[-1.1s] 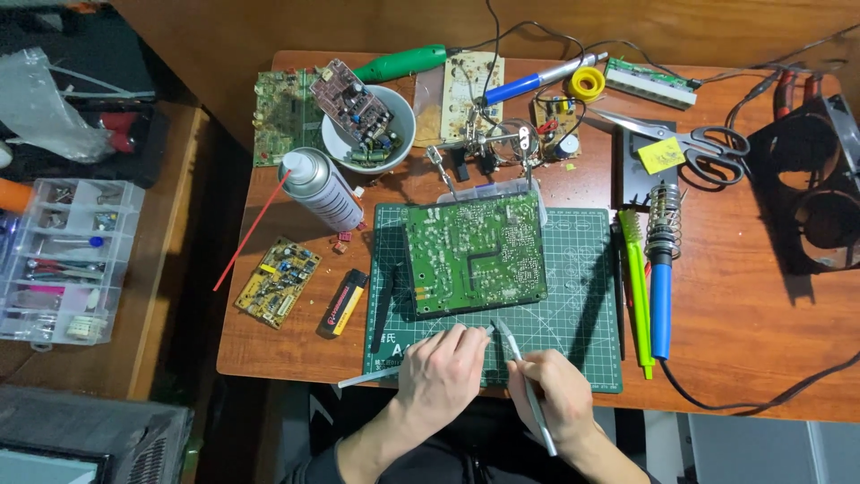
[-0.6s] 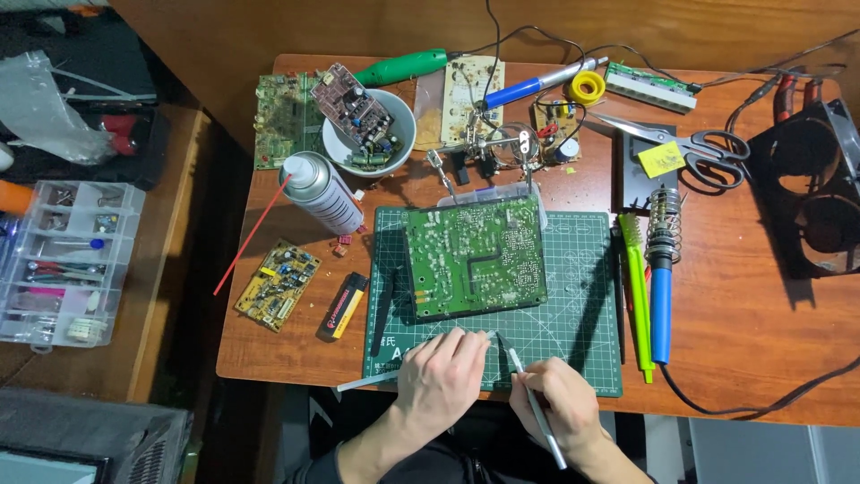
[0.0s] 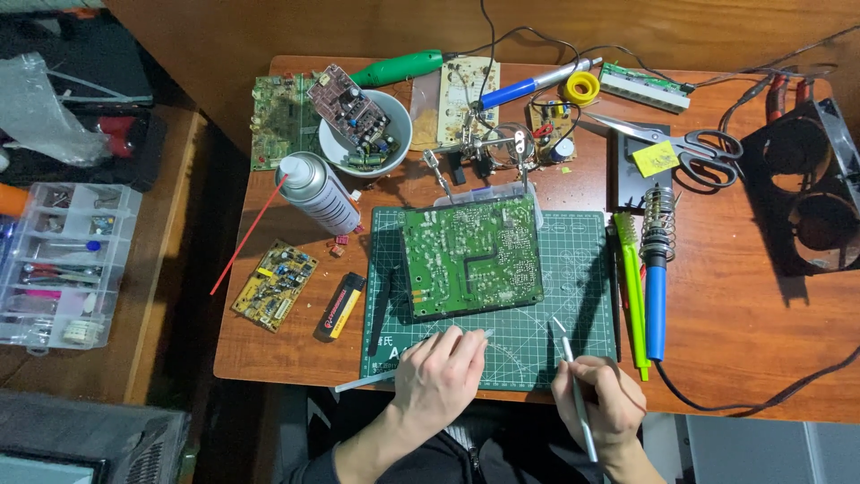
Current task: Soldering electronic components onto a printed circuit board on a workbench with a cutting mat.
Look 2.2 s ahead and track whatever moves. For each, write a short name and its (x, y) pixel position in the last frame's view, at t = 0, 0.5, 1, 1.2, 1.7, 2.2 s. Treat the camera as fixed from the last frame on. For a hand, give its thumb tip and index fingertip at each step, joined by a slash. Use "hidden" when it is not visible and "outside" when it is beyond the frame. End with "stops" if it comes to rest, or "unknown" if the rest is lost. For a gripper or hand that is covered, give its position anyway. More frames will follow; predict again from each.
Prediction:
silver craft knife: (575, 387) (532, 397) (531, 397) (534, 397) (535, 395) (566, 389)
right hand: (563, 363)/(575, 377) (517, 375)/(525, 385) (516, 376)/(526, 383) (520, 375)/(529, 385) (520, 374)/(533, 387) (553, 362)/(565, 376)

